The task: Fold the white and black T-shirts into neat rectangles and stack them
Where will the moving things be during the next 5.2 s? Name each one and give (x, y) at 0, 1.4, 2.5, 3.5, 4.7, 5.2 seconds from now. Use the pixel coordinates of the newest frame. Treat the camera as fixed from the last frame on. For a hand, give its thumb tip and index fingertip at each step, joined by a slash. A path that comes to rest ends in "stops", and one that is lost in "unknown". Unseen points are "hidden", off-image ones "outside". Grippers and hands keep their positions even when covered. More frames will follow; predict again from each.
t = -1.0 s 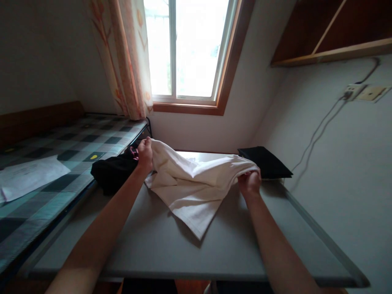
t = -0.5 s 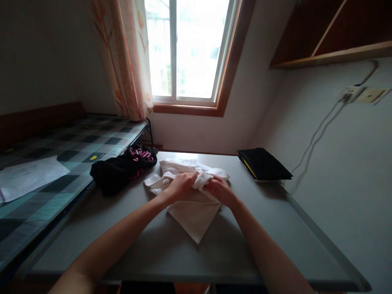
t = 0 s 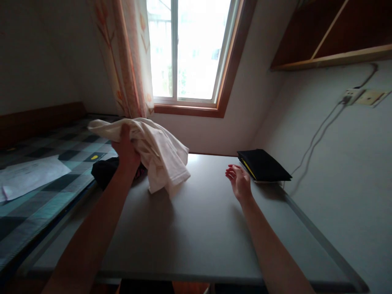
white T-shirt: (153, 151) (140, 161) (134, 154) stops
plain black T-shirt: (265, 164) (261, 162) (224, 179) (215, 183) (205, 195) (210, 189)
left hand: (126, 125)/(124, 124) (154, 145)/(154, 138) (182, 178)/(182, 170) (183, 187)/(190, 170) (193, 197)/(202, 178) (189, 172)/(189, 176)
right hand: (232, 166)/(230, 167) (258, 176)/(259, 170) (249, 169)/(252, 164) (225, 167)/(222, 171) (211, 179)/(210, 185) (242, 164)/(236, 166)

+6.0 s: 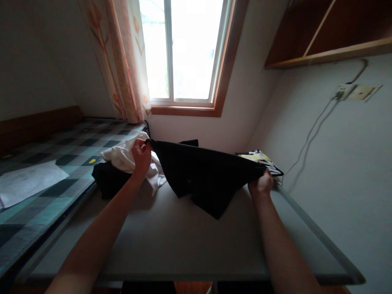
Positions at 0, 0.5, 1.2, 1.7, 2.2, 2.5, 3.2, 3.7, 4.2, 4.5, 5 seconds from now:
plain black T-shirt: (205, 174) (199, 183) (199, 195) (195, 202) (137, 141) (147, 157) (151, 162) (136, 158) (144, 158) stops
black T-shirt with yellow and white print: (262, 161) (262, 161) (262, 161) (262, 161) (262, 161) (262, 161) (258, 164) (246, 163) (202, 180) (219, 176) (217, 180)
left hand: (153, 140)/(149, 146) (179, 161)/(180, 154) (184, 171)/(188, 166) (184, 169)/(186, 165) (145, 140)/(143, 133) (147, 150)/(144, 141) (154, 149)/(152, 142) (170, 152)/(172, 153) (187, 184)/(194, 176) (190, 194)/(201, 188) (188, 182)/(187, 186)
right hand: (266, 166)/(260, 163) (227, 171)/(227, 163) (216, 173)/(211, 171) (203, 183)/(201, 172) (226, 168)/(222, 169) (235, 169)/(232, 168) (250, 176)/(255, 170) (242, 167)/(241, 166) (213, 172)/(211, 168) (259, 167)/(263, 161) (222, 185)/(220, 177)

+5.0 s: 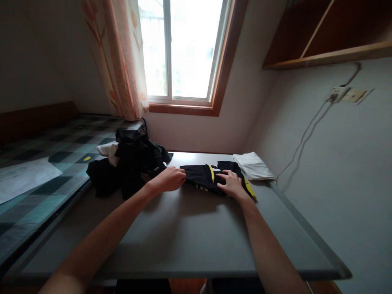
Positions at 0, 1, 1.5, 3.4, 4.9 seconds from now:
black T-shirt with yellow and white print: (213, 179) (197, 197) (202, 188) (129, 151) (129, 173)
white T-shirt: (254, 167) (254, 167) (254, 167) (254, 167) (201, 180)
left hand: (185, 180)/(183, 184) (189, 195)/(199, 187) (183, 182)/(187, 183) (146, 133)/(140, 116) (194, 185)/(198, 177)
right hand: (219, 184)/(217, 176) (215, 171)/(208, 171) unknown

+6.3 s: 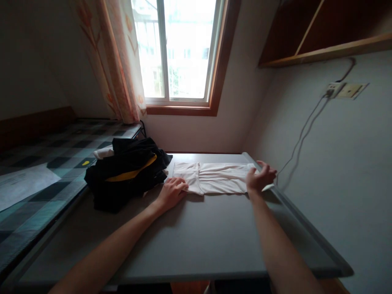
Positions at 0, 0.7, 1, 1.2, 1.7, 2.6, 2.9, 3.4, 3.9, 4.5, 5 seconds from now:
white T-shirt: (214, 179) (213, 179) (213, 181) (215, 181) (211, 181) (210, 187) (211, 187) (203, 187) (204, 187) (205, 188) (203, 192)
left hand: (185, 191)/(188, 188) (175, 179)/(178, 178) (182, 188)/(195, 182) (189, 193)/(204, 187) (191, 192)/(193, 193) (194, 199)/(191, 187) (189, 194)/(190, 192) (171, 180)/(174, 184) (180, 187)/(184, 183) (184, 186)/(183, 187) (188, 193)/(184, 194)
right hand: (243, 167)/(240, 163) (206, 184)/(205, 189) (208, 179)/(204, 176) (204, 179)/(200, 174) (216, 169)/(213, 159) (229, 172)/(230, 165) (231, 172)/(230, 173) (234, 163)/(233, 165) (232, 169)/(229, 162) (247, 164)/(247, 166) (221, 174)/(223, 177)

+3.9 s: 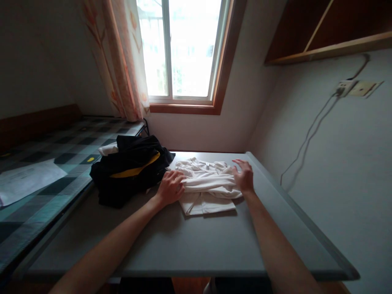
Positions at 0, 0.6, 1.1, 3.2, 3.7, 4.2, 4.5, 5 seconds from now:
white T-shirt: (207, 185) (208, 187) (206, 191) hidden (190, 177) (143, 146) (136, 165) (137, 164)
left hand: (183, 185)/(187, 181) (187, 184)/(186, 185) (191, 191)/(187, 192) (190, 187)/(189, 170) (186, 180)/(183, 173) (139, 124)/(133, 119) (148, 147)/(146, 135) (145, 148)/(141, 135)
right hand: (235, 167)/(232, 161) (251, 163)/(251, 166) (224, 173)/(226, 175) unknown

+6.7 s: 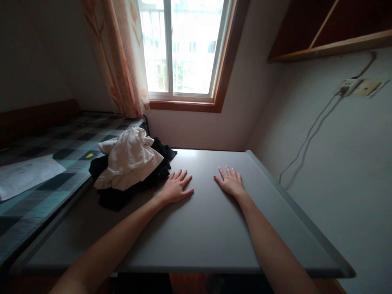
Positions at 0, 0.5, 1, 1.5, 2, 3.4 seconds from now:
white T-shirt: (129, 159) (129, 159) (129, 159) (129, 159) (131, 159) (202, 177)

